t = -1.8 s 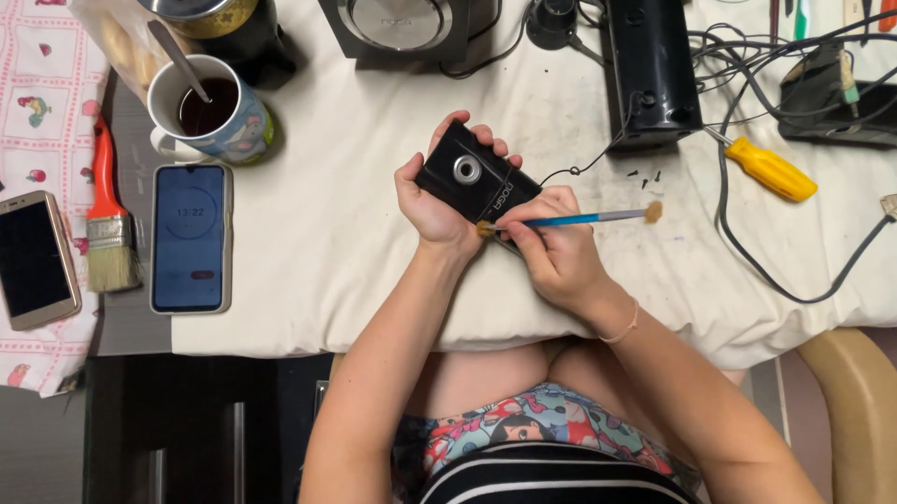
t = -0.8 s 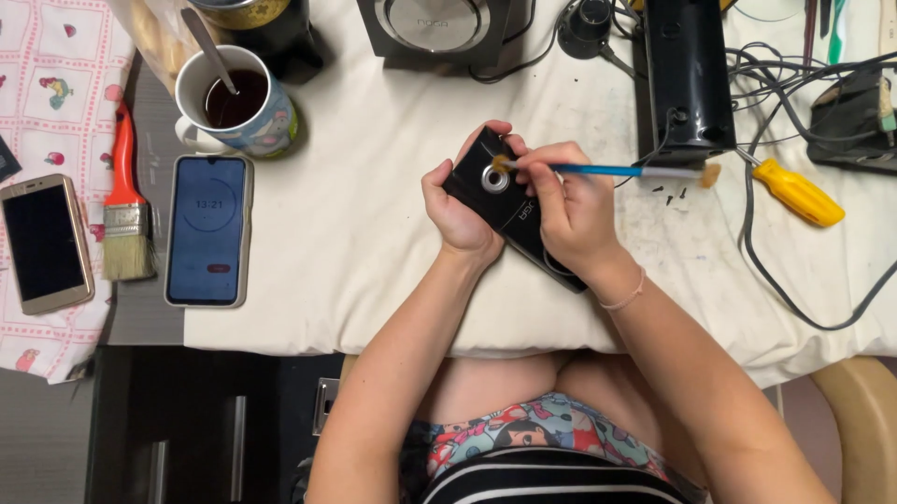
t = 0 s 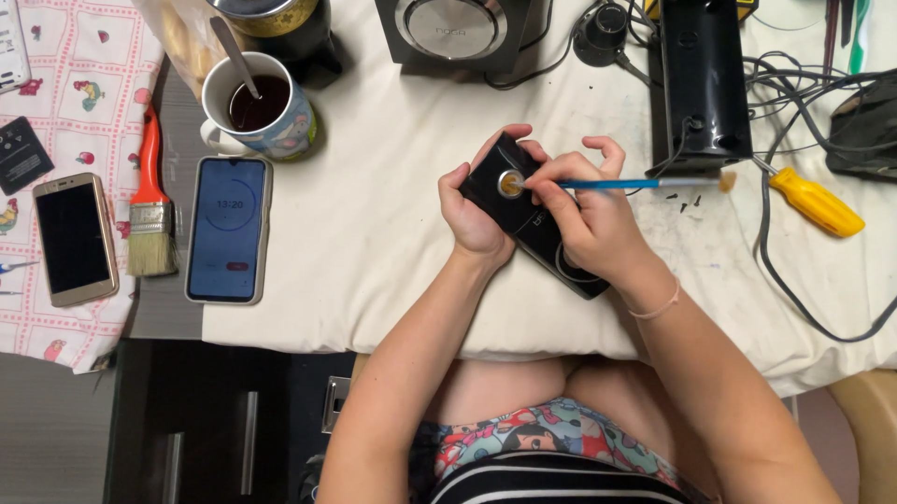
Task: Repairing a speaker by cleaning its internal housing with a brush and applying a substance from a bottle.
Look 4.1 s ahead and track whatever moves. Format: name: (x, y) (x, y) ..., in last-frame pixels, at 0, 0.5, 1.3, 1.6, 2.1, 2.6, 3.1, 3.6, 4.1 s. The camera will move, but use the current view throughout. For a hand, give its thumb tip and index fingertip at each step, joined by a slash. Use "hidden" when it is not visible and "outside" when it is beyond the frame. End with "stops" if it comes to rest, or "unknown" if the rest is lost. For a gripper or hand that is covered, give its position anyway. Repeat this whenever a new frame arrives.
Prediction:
black Noga speaker front panel: (531, 216) (504, 202) (529, 217) (531, 214) (531, 215) (529, 212) (530, 213) stops
blue double-ended brush: (619, 183) (573, 160) (647, 200) (658, 228) (640, 250) (653, 259) (639, 259) (625, 250) (689, 228)
left hand: (462, 166)/(527, 129) (460, 158)/(511, 131) (456, 168)/(512, 139) (454, 167)/(509, 137) (452, 168)/(508, 137) (454, 166)/(508, 137) (456, 164)/(510, 139) (454, 165)/(508, 139) (459, 161)/(522, 133)
right hand: (540, 182)/(531, 188) (503, 167)/(496, 177) (585, 187)/(571, 197) (603, 222)/(591, 231) (590, 250)/(587, 257) (590, 259)/(583, 267) (584, 260)/(583, 270) (578, 264)/(581, 265) (620, 231)/(599, 230)

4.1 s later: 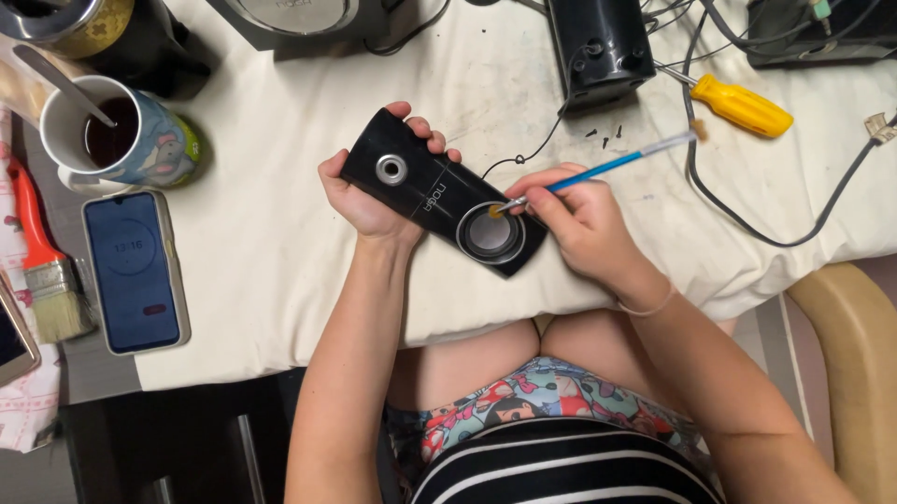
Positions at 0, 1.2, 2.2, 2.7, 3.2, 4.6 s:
black Noga speaker front panel: (440, 195) (441, 191) (442, 196) (453, 193) (382, 159) (360, 154)
hollow black speaker back housing: (598, 42) (598, 42) (598, 42) (598, 42) (598, 42) (564, 97)
blue double-ended brush: (597, 171) (621, 256) (558, 204) (598, 196) (762, 233) (573, 203)
left hand: (342, 151)/(403, 105) (340, 153)/(394, 114) (348, 162)/(391, 125) (351, 146)/(410, 103) (335, 56)/(282, 54) (506, 249)/(515, 174)
right hand: (529, 189)/(509, 192) (553, 235)/(545, 245) (476, 197)/(468, 204) (512, 175)/(496, 176) (717, 197)/(681, 200) (514, 187)/(605, 182)

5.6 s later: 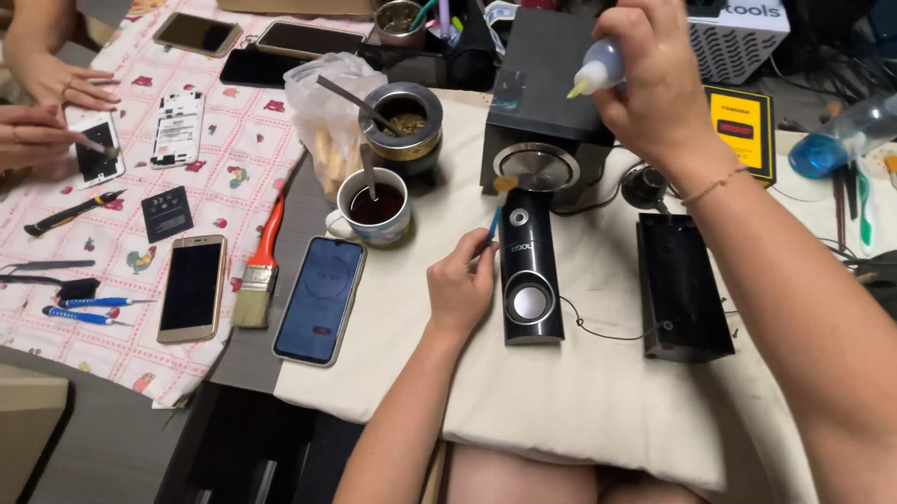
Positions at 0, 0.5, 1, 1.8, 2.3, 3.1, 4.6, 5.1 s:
hollow black speaker back housing: (681, 287) (681, 287) (681, 287) (681, 287) (681, 287) (681, 287) (710, 264) (712, 261)
blue double-ended brush: (492, 230) (492, 224) (492, 225) (496, 224) (495, 224) (546, 209) (749, 356) (746, 346)
small needle-tip squeeze bottle: (603, 66) (577, 99) (579, 99) (590, 101) (584, 101) (590, 44) hidden hidden
left hand: (488, 248)/(489, 237) (484, 238)/(489, 229) (487, 235)/(490, 231) (489, 235)/(491, 232) (490, 235)/(492, 230) (549, 263)/(521, 255) (575, 226)/(688, 210) (575, 227)/(685, 223)
right hand: (610, 71)/(604, 34) (616, 39)/(580, 61) (625, 39)/(588, 69) (650, 41)/(608, 66) (597, 112)/(591, 70) (583, 218)/(630, 186) (739, 338)/(726, 314) (737, 326)/(705, 310)

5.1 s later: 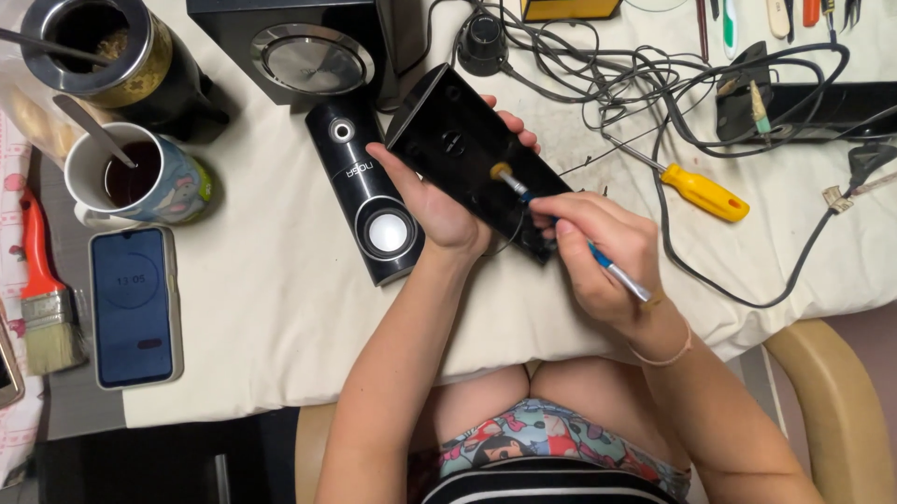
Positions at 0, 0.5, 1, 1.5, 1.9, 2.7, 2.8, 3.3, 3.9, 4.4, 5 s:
hollow black speaker back housing: (476, 161) (486, 160) (491, 157) (486, 160) (476, 159) (479, 171) (479, 169) (480, 173) (479, 170) (485, 174) (491, 178)
blue double-ended brush: (579, 238) (603, 227) (579, 232) (575, 238) (566, 236) (544, 234) (549, 237) (560, 217) (498, 216) (526, 222) (551, 231)
left hand: (367, 149)/(488, 108) (370, 151)/(493, 113) (376, 153)/(497, 119) (374, 152)/(493, 113) (371, 150)/(486, 107) (372, 144)/(438, 104) (365, 143)/(433, 102) (375, 141)/(444, 110) (389, 147)/(457, 111) (395, 147)/(466, 112) (401, 153)/(479, 118)
right hand: (565, 218)/(535, 208) (586, 217)/(552, 219) (565, 223)/(528, 224) (571, 216)/(537, 209) (555, 219)/(518, 221) (532, 214)/(501, 208) (531, 222)/(496, 230) (551, 197)/(514, 199) (483, 192)/(450, 187) (507, 202)/(463, 196) (529, 220)/(482, 219)

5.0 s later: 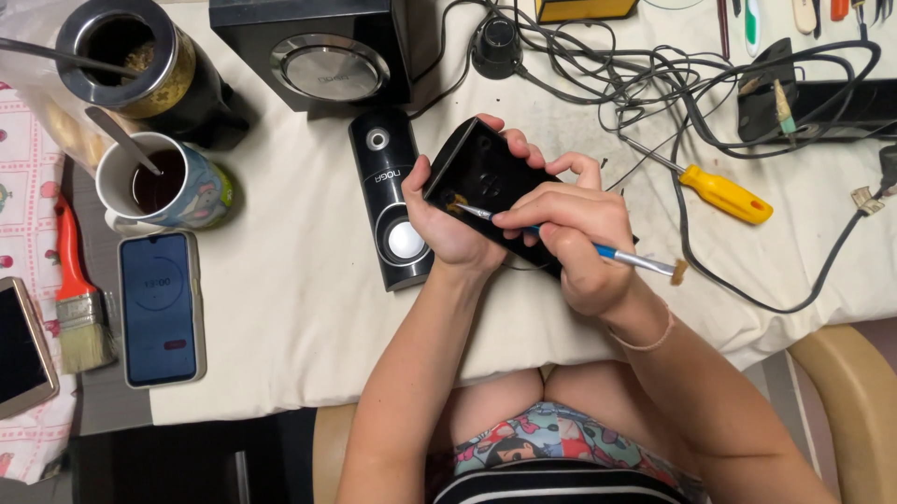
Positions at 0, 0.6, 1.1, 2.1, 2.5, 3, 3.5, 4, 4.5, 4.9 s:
blue double-ended brush: (568, 239) (538, 234) (539, 248) (577, 246) (525, 235) (543, 230) (605, 244) (590, 265) (602, 246) (569, 241)
left hand: (417, 161)/(495, 125) (417, 162)/(493, 123) (413, 167)/(487, 121) (409, 165)/(480, 120) (402, 171)/(466, 124) (398, 165)/(461, 118) (406, 168)/(481, 122) (396, 174)/(456, 126) (382, 181)/(440, 129) (386, 182)/(442, 131)
right hand: (546, 228)/(498, 228) (528, 221)/(484, 212) (524, 223)/(488, 211) (566, 220)/(526, 214) (510, 218)/(484, 202) (534, 207)/(504, 192) (581, 230)/(547, 243) (581, 248)/(550, 248) (597, 228)/(564, 226) (561, 225)/(530, 220)

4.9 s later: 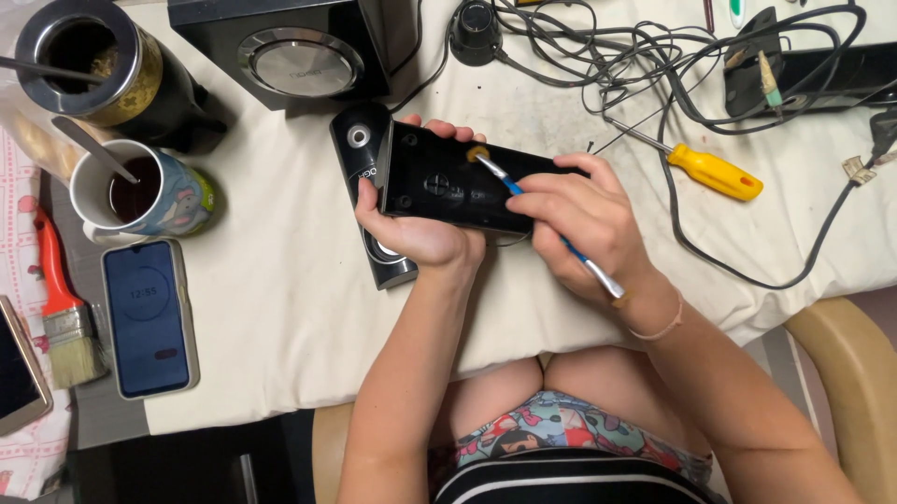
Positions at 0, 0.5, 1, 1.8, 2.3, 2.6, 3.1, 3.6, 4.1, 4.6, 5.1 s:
hollow black speaker back housing: (481, 183) (478, 186) (490, 190) (494, 193) (493, 190) (501, 199) (512, 201) (504, 198) stops
blue double-ended brush: (549, 227) (634, 223) (648, 244) (651, 254) (632, 258) (650, 252) (690, 237) (648, 307) (658, 326) (692, 314) (695, 273)
left hand: (361, 177)/(416, 121) (363, 180)/(425, 118) (366, 183)/(438, 122) (372, 180)/(446, 122) (370, 178)/(439, 121) (380, 190)/(453, 130) (404, 198)/(476, 141) (393, 195)/(460, 140) (402, 194)/(470, 138) (395, 189)/(462, 134) (391, 199)/(453, 138)
right hand: (540, 211)/(509, 208) (621, 199)/(580, 206) (626, 225)/(589, 236) (624, 235)/(590, 255) (630, 236)/(594, 238) (622, 229)/(598, 233) (649, 207)/(607, 244) (591, 277)/(577, 267) (598, 292)/(591, 286) (630, 274)/(620, 266) (630, 225)/(624, 222)

